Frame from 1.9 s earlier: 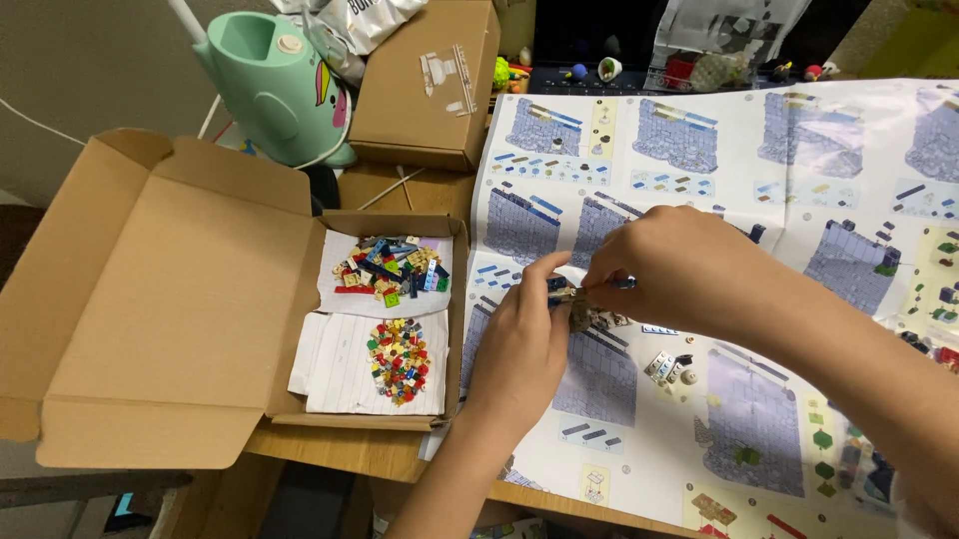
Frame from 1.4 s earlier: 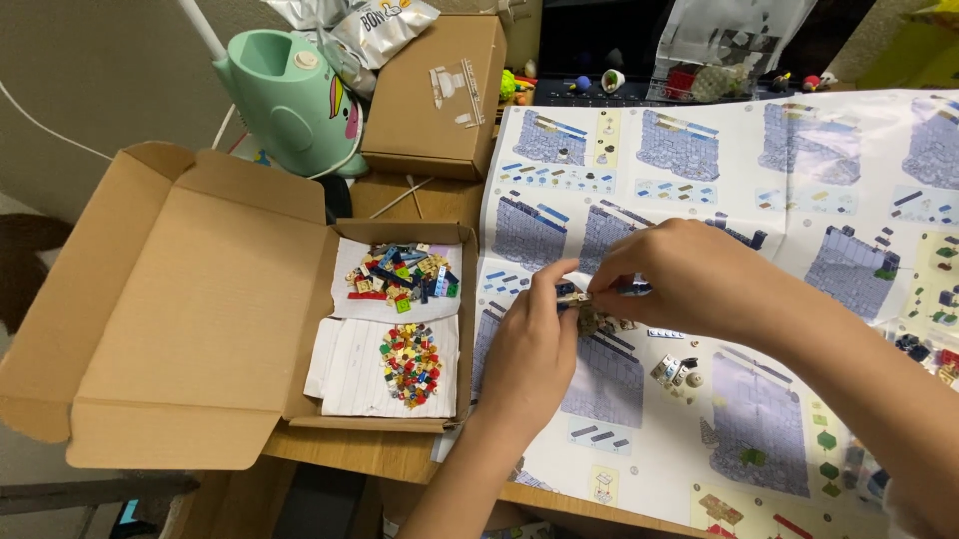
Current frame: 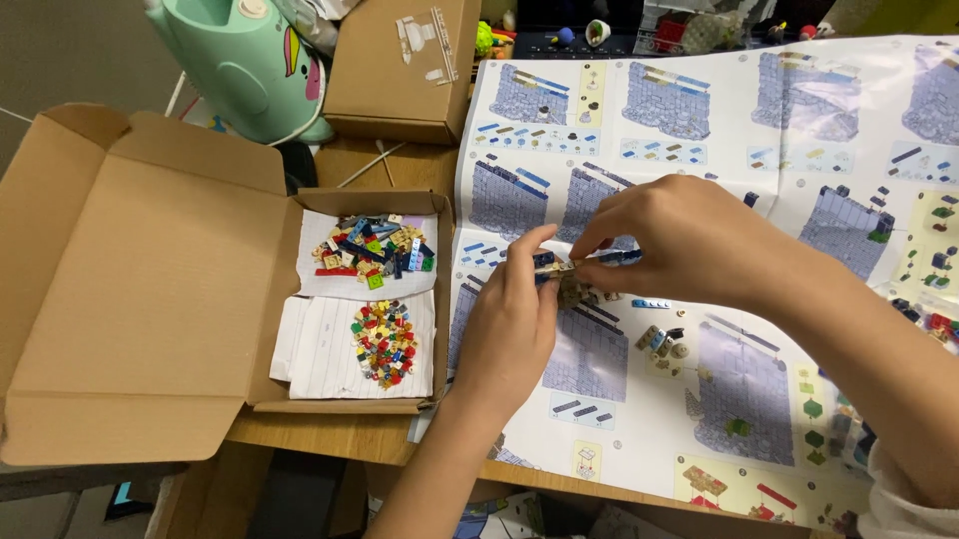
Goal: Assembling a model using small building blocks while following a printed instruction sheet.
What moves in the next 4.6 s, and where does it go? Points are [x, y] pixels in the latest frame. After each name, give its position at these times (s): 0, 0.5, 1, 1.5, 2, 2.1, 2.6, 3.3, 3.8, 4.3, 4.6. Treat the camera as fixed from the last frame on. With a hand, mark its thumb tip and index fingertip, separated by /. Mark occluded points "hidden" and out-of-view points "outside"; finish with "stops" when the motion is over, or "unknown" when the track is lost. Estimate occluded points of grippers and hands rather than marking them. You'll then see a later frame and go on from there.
left hand: [553, 288]/[551, 231] [554, 287]/[552, 230] [552, 287]/[552, 233] [550, 288]/[550, 232] [557, 279]/[550, 266] stops
right hand: [579, 270]/[574, 263] [579, 275]/[581, 272] [575, 283]/[576, 279] [577, 279]/[576, 271] [576, 275]/[578, 265] [577, 274]/[579, 266] [576, 273]/[577, 265] [575, 275]/[579, 269] [683, 291]/[665, 253] [676, 357]/[665, 331] [675, 363]/[670, 344]

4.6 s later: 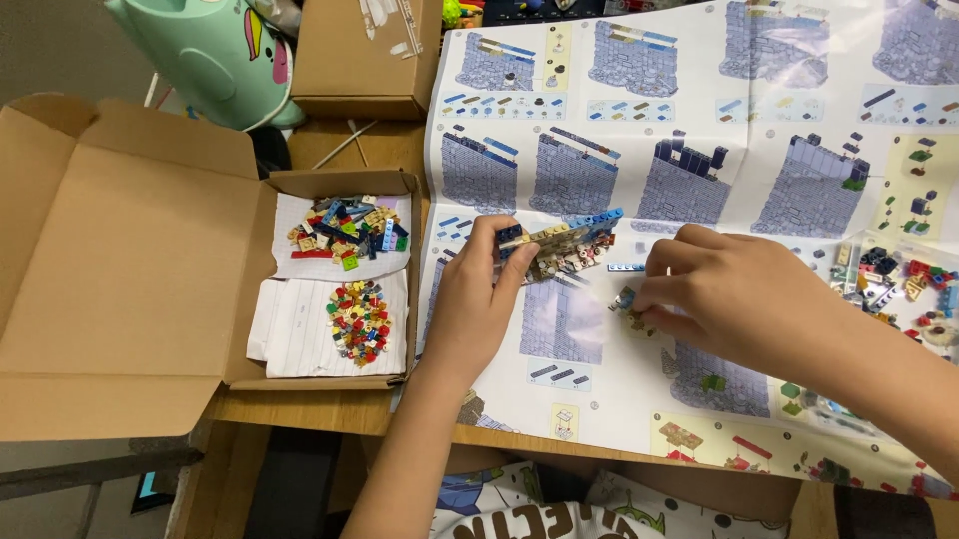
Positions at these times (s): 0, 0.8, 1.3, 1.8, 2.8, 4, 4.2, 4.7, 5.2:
tan and blue block model: [559, 247] [543, 251] [551, 248] [549, 249] [546, 253] [536, 253] [538, 254] [537, 258] [547, 239]
left hand: [528, 247]/[518, 233] [523, 249]/[517, 229] [523, 260]/[520, 234] [525, 251]/[514, 232] [525, 250]/[517, 231] [509, 235]/[513, 222] stops
right hand: [649, 323]/[644, 306] [538, 242]/[535, 228] [535, 242]/[532, 233] [543, 238]/[533, 232] [543, 243]/[541, 238] [546, 297]/[517, 212] [548, 293]/[518, 208] [543, 304]/[511, 218] [549, 302]/[545, 196]

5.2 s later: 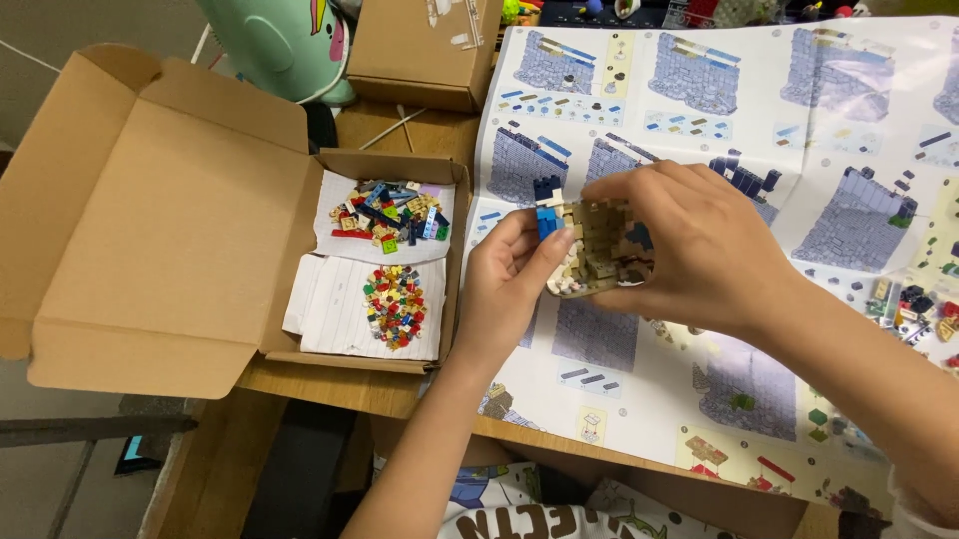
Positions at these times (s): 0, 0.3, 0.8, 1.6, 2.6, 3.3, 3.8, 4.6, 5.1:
tan and blue block model: [596, 243] [588, 252] [568, 263] [583, 253] [585, 251] [575, 251] [586, 247] stops
left hand: [567, 235]/[570, 225] [567, 237]/[569, 228] [545, 236]/[551, 223] [563, 235]/[565, 231] [537, 245]/[539, 180] [550, 234]/[548, 224] [563, 244]/[546, 230] stops
right hand: [589, 305]/[599, 199] [581, 302]/[585, 212] [558, 320]/[557, 225] [574, 310]/[584, 209] [575, 310]/[564, 216] [589, 259]/[561, 196] [600, 254]/[577, 198] stops

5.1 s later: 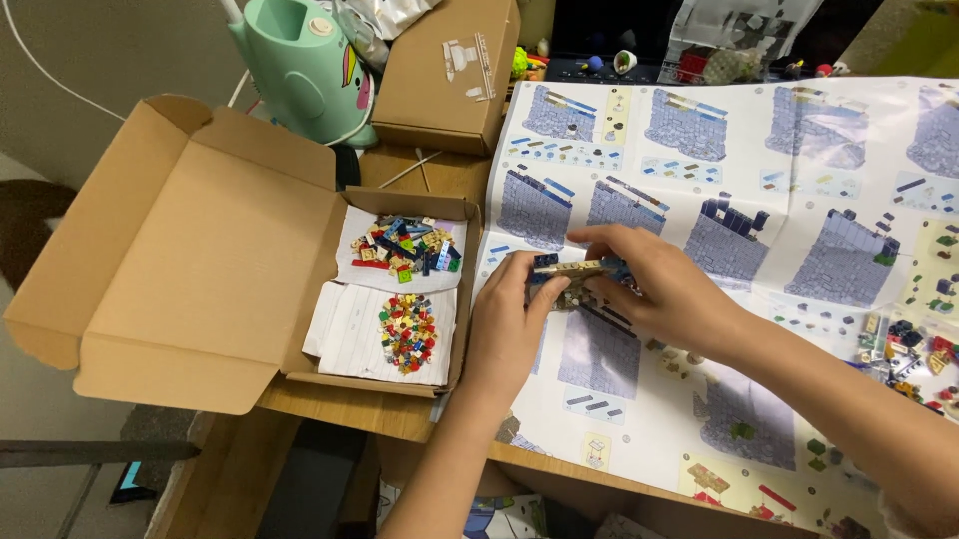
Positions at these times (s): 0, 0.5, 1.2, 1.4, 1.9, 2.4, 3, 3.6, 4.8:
left hand: [564, 275]/[551, 265] [561, 269]/[560, 261] [548, 264]/[550, 260] [549, 266]/[551, 259] [551, 267]/[552, 255] [556, 266]/[559, 261] [557, 267]/[560, 264] [560, 288]/[561, 256] [547, 280]/[559, 249]
right hand: [594, 284]/[573, 231] [594, 276]/[573, 207] [586, 280]/[566, 215] [586, 284]/[566, 219] [587, 284]/[566, 219] [593, 280]/[571, 216] [594, 281]/[571, 218] [599, 273]/[580, 214] [600, 272]/[580, 217]

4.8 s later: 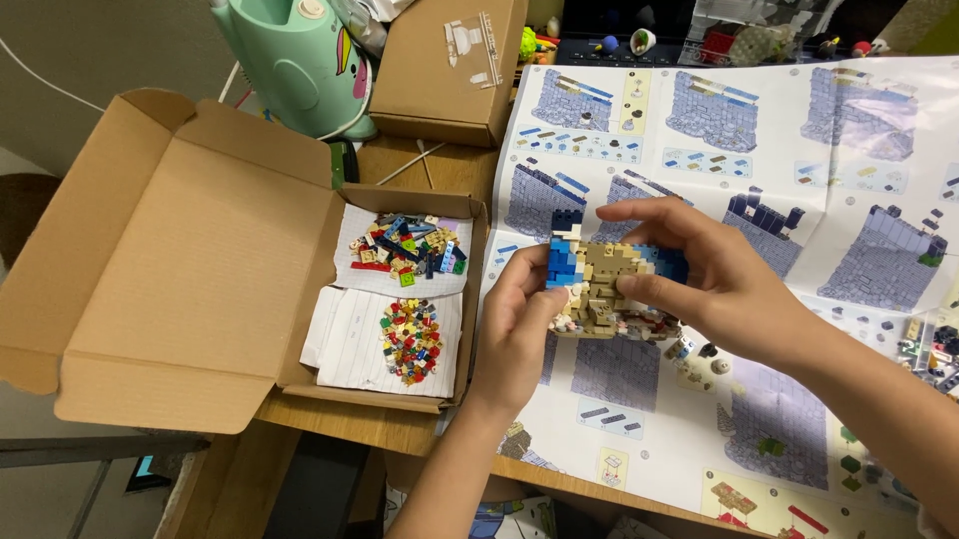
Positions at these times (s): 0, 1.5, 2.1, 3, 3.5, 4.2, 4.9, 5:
left hand: [562, 288]/[575, 253] [538, 287]/[572, 258] [539, 285]/[567, 248] [552, 290]/[571, 242] [582, 282]/[588, 273] [578, 296]/[581, 280] [583, 289]/[580, 277] [582, 288]/[582, 276]
right hand: [622, 279]/[599, 218] [621, 283]/[600, 221] [621, 282]/[601, 221] [624, 281]/[597, 226] [616, 290]/[598, 231] [624, 302]/[605, 245] stops

